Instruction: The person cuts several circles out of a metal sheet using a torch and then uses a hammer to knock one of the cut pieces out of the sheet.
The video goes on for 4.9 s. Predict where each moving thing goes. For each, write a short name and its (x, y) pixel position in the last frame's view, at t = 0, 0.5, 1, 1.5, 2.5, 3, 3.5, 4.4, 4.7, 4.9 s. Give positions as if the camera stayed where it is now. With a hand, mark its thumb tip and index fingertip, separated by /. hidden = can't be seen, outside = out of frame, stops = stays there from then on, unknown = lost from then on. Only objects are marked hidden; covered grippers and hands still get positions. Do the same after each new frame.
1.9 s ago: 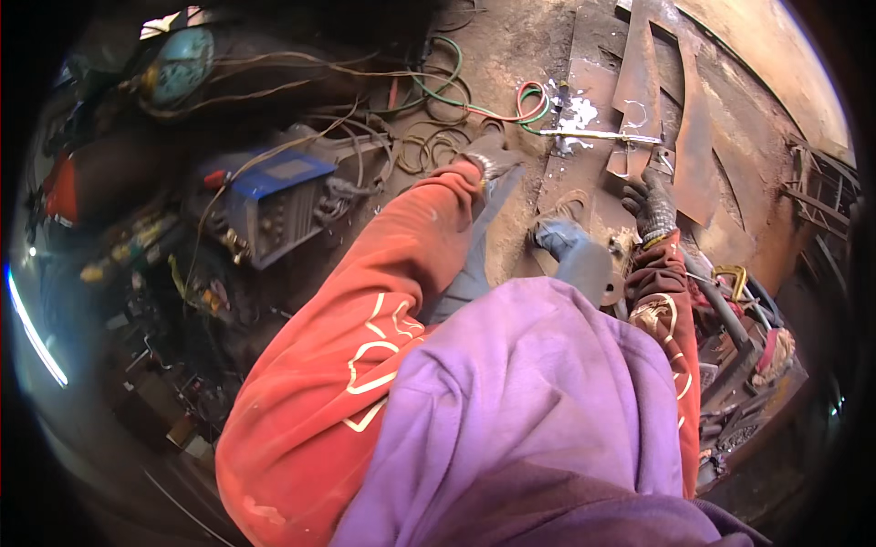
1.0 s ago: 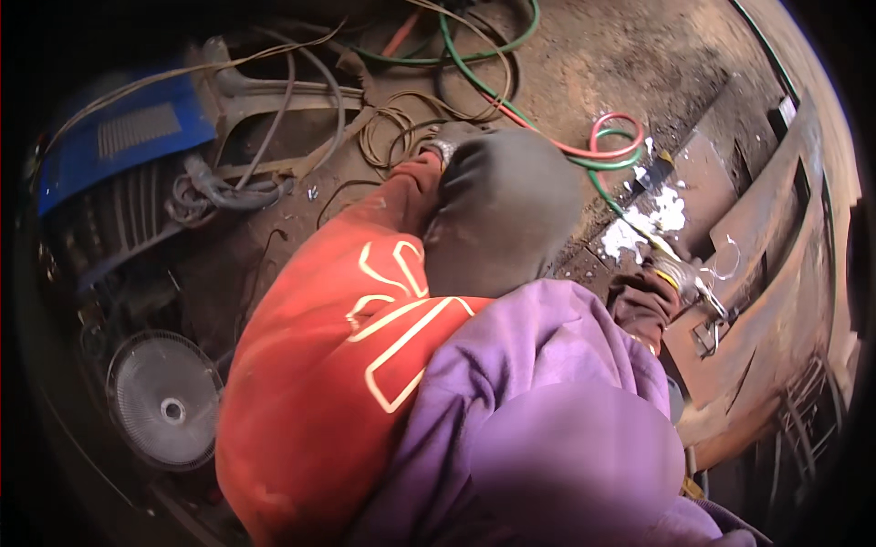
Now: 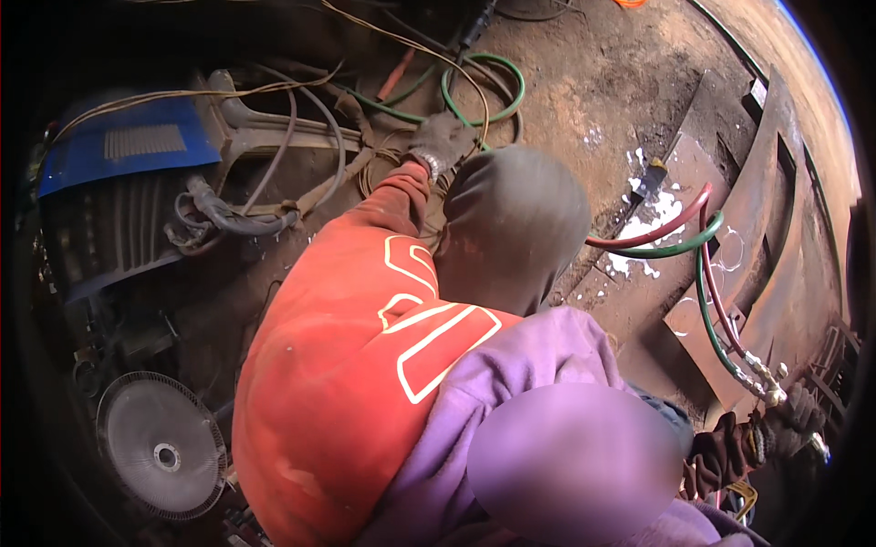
brass cutting torch with red and green hoses: (794, 417) (756, 439) (765, 427) (751, 448) (773, 388) (729, 372) (763, 387) (787, 436) (798, 444) (803, 451)
dark slim torch with twin hose fittings: (474, 30) (469, 32) hidden hidden hidden hidden (624, 108) stops
left hand: (472, 133)/(464, 125) (482, 52)/(459, 45) (489, 29)/(472, 19) outside (803, 323)/(826, 277) unknown
right hand: (815, 415)/(801, 429) (783, 426)/(772, 438) (790, 411)/(780, 420) (777, 390)/(770, 394) (778, 379)/(769, 371) (801, 359)/(786, 360) (797, 435)/(794, 419) unknown

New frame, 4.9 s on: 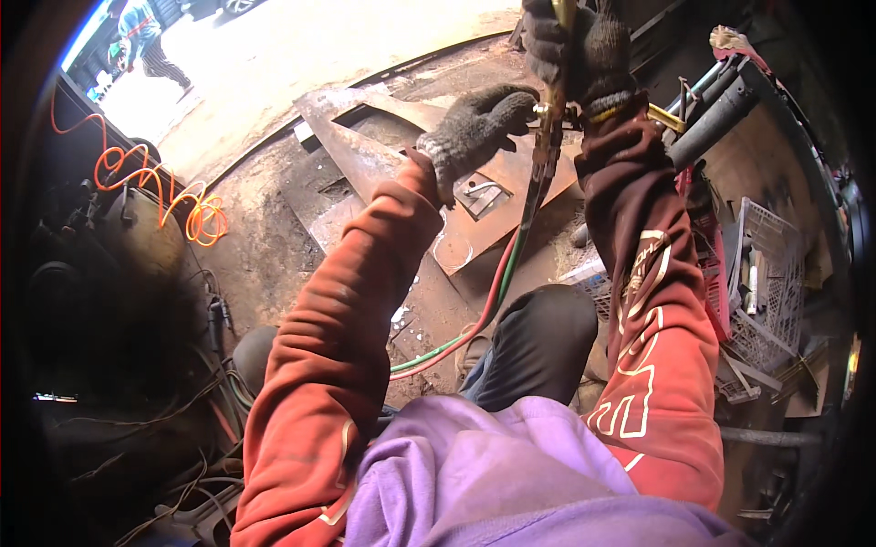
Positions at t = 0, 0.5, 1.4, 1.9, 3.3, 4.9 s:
brass cutting torch with red and green hoses: (558, 62) (519, 129) (439, 172) (431, 193) (429, 216) (503, 169)
dark slim torch with twin hose fittings: (216, 315) (216, 315) (216, 315) (216, 315) (232, 291) (232, 320)
left hand: (526, 103)/(533, 100) (509, 170)/(519, 184) (377, 65)/(400, 60) (406, 129)/(413, 123) (244, 317)/(244, 321) (294, 280)/(278, 286)
right hand: outside/(536, 9) (539, 75)/(489, 107) (480, 213)/(468, 205) (496, 251)/(500, 244) (455, 209)/(448, 250) (529, 153)/(491, 179)

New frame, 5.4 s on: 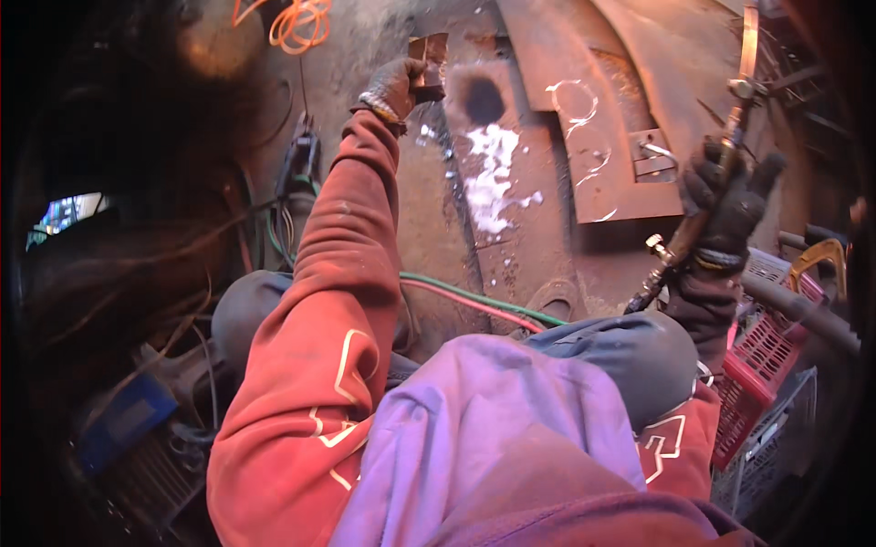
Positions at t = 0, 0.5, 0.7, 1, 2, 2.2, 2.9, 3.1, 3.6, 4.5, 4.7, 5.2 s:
brass cutting torch with red and green hoses: (732, 137) (839, 182) hidden hidden hidden hidden (734, 144) (695, 134) (696, 173) (691, 284) (661, 318) (633, 318)

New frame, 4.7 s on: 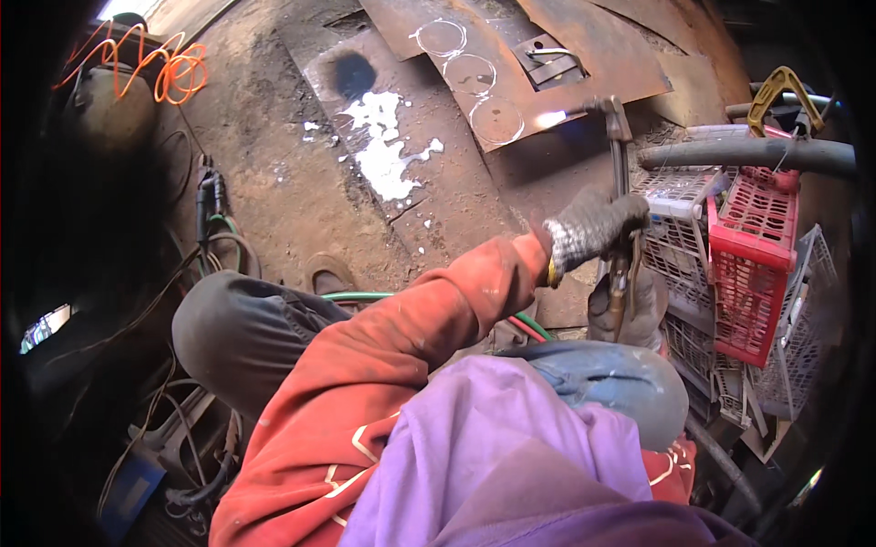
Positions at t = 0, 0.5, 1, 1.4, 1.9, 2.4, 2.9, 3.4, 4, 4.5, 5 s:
brass cutting torch with red and green hoses: (621, 226) (590, 239) (588, 236) (578, 237) (575, 234) (572, 230) stops
left hand: (643, 200)/(639, 224) (603, 240)/(604, 239) (607, 234)/(604, 246) (584, 236)/(587, 242) (572, 252)/(584, 243) (574, 253)/(583, 237) (575, 256)/(581, 239) (577, 254)/(580, 238) (578, 250)/(580, 235) (571, 246)/(581, 234) (570, 239)/(579, 234)
right hand: (650, 284)/(609, 293) (628, 303)/(591, 307) (618, 293)/(582, 293) (608, 291)/(573, 290) (597, 288)/(561, 283) (593, 283)/(558, 278) (594, 282)/(559, 278) (593, 279)/(558, 278) (594, 276)/(557, 276) stops

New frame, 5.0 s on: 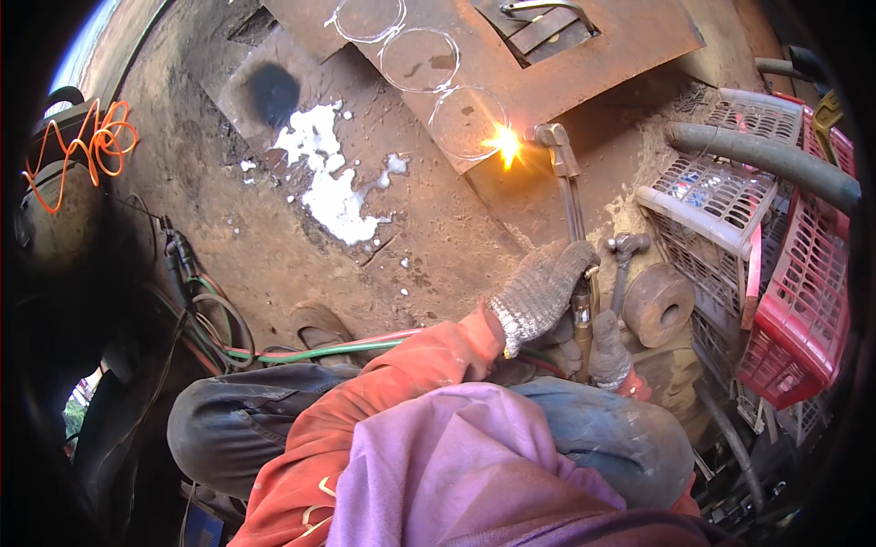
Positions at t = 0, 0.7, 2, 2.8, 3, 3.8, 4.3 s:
right hand: (605, 314)/(564, 306) (601, 313)/(563, 311) (604, 311)/(564, 320) stops

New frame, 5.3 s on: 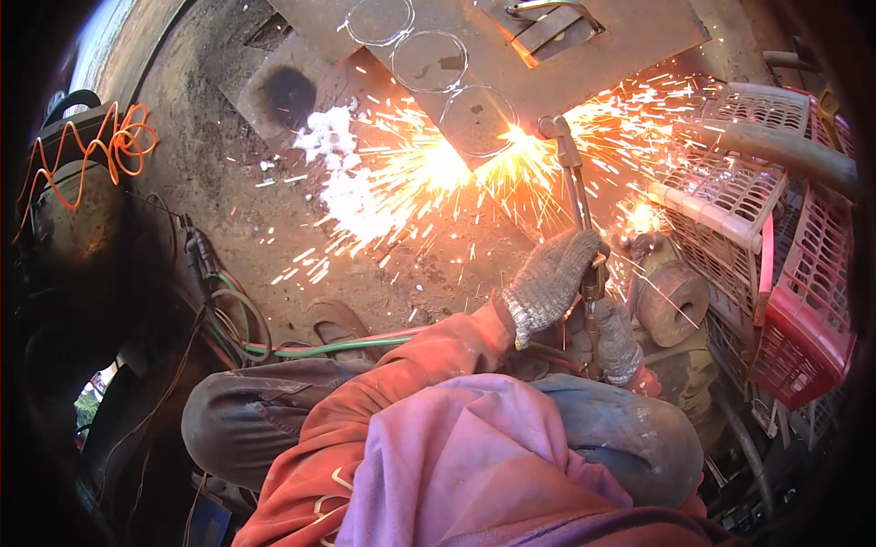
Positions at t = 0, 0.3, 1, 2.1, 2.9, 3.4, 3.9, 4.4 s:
left hand: (594, 261)/(598, 251) (595, 266)/(596, 240) (585, 284)/(596, 252) (591, 253)/(597, 248) stops

